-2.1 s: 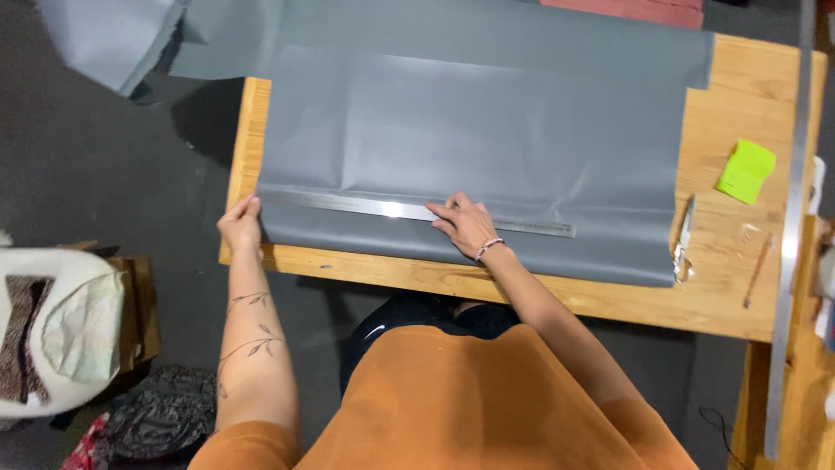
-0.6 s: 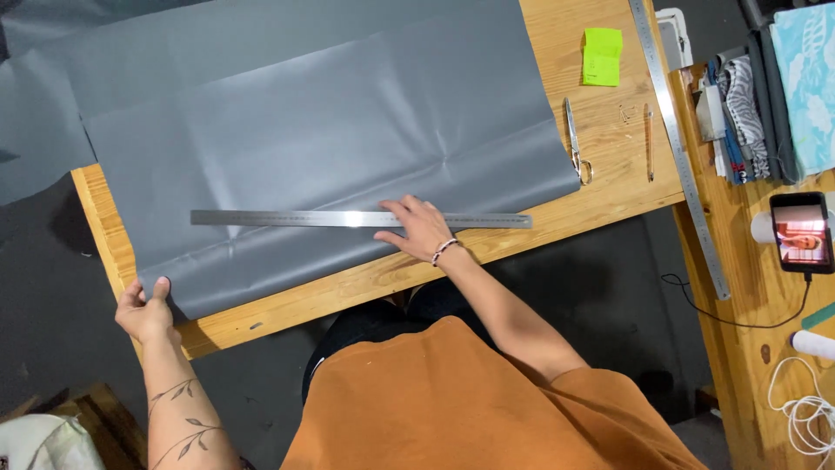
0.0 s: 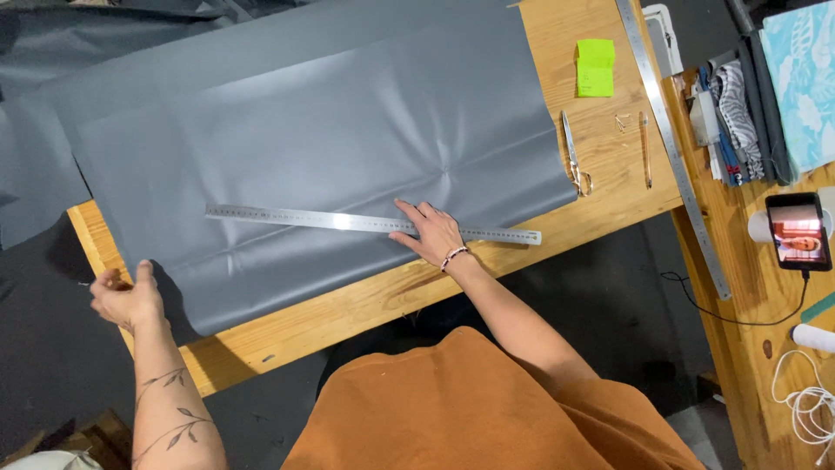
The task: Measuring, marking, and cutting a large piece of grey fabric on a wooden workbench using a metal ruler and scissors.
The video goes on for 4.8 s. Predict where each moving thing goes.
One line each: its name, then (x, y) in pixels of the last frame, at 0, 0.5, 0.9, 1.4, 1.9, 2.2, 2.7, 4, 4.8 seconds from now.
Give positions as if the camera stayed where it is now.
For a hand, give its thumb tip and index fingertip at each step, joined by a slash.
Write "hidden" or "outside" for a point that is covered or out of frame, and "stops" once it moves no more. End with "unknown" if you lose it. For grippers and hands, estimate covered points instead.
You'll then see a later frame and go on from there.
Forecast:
large grey fabric sheet: (320, 157) (308, 145) (297, 135) (293, 120) (294, 113) (298, 111) (316, 119) (325, 144) (326, 155)
shorter metal ruler: (373, 225) (382, 203) (377, 191) (362, 168) (355, 147) (359, 149) (375, 188) (404, 250) (411, 266)
left hand: (140, 262)/(112, 272) (112, 185)/(67, 196) (110, 172)/(57, 174) (96, 145)/(43, 142) (102, 136)/(34, 130) (119, 149)/(66, 146) (144, 191)/(94, 192) (191, 281)/(136, 281) (198, 297)/(144, 297)
right hand: (392, 234)/(396, 199) (409, 213)/(402, 193) (409, 202)/(392, 174) (396, 181)/(379, 153) (388, 160)/(371, 131) (388, 162)/(371, 132) (407, 196)/(388, 174) (425, 256)/(406, 237) (429, 272)/(413, 255)

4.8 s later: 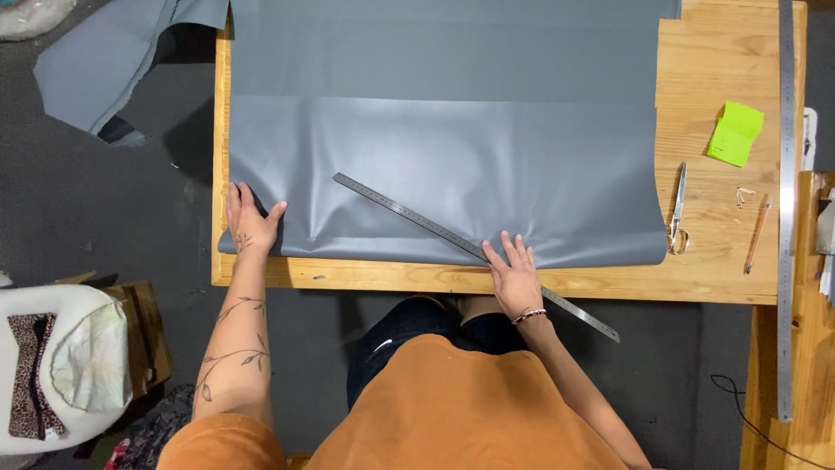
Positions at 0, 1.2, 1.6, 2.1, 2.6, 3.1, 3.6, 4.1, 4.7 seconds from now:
large grey fabric sheet: (444, 120) (433, 128) (437, 131) (439, 133) (440, 133) (436, 135) (437, 140) (445, 131) (443, 134)
shorter metal ruler: (476, 253) (571, 266) (569, 273) (568, 276) (571, 280) (577, 280) (576, 280) (580, 273) (582, 275)
left hand: (282, 202)/(241, 184) (301, 209)/(241, 185) (302, 211)/(242, 186) (303, 213)/(243, 187) (302, 214)/(242, 189) (302, 216)/(243, 191) (302, 217)/(243, 192) (303, 224)/(241, 199) (304, 227)/(241, 203)
right hand: (491, 266)/(482, 244) (563, 280)/(582, 260) (561, 286)/(580, 266) (560, 287)/(577, 268) (563, 288)/(581, 272) (566, 276)/(589, 260) (563, 281)/(588, 262) stops

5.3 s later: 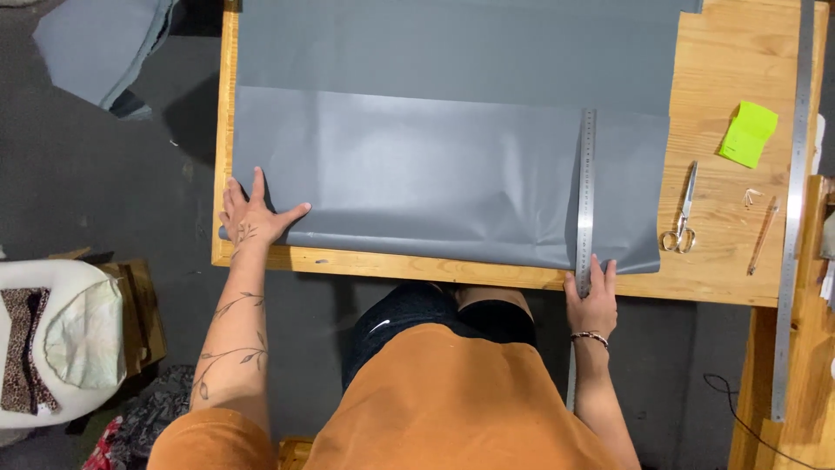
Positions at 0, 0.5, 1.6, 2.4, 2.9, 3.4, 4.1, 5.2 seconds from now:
large grey fabric sheet: (451, 120) (445, 124) (443, 123) (423, 122) (426, 116) (423, 113) (422, 98) (443, 96)
shorter metal ruler: (583, 268) (582, 274) (560, 168) (556, 134) (556, 134) (556, 134) (556, 134) (567, 180)
left hand: (309, 208)/(252, 169) (329, 210)/(258, 169) (322, 215)/(248, 170) (325, 185)/(246, 170) (319, 120)/(262, 98) (323, 123)/(251, 94) (324, 107)/(250, 80) (330, 118)/(283, 79)
right hand: (569, 275)/(592, 257) (568, 276)/(592, 257) (513, 177)/(538, 142) (466, 192)/(486, 154) (465, 193)/(485, 155) (466, 192)/(486, 155) (578, 155)/(611, 135) (562, 191)/(589, 180)

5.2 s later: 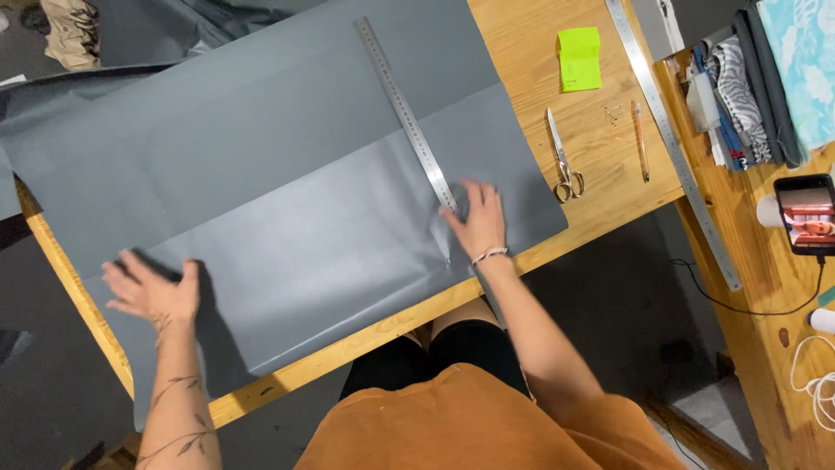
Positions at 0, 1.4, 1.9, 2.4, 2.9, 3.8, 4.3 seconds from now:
large grey fabric sheet: (287, 183) (314, 206) (343, 266) (328, 245) (312, 208) (299, 189) (310, 202)
shorter metal ruler: (444, 196) (591, 165) (590, 152) (590, 139) stops
left hand: (194, 260)/(124, 251) (351, 322)/(330, 314) (397, 431)/(389, 397) (267, 309)/(197, 306) (225, 248)/(144, 218) (290, 218)/(239, 190) (436, 322)/(407, 273)
right hand: (447, 204)/(466, 181) (590, 189)/(604, 172) (567, 165)/(564, 151) (461, 207)/(469, 156) (429, 152)/(448, 107) (430, 122)/(433, 85) (490, 235)/(494, 203)

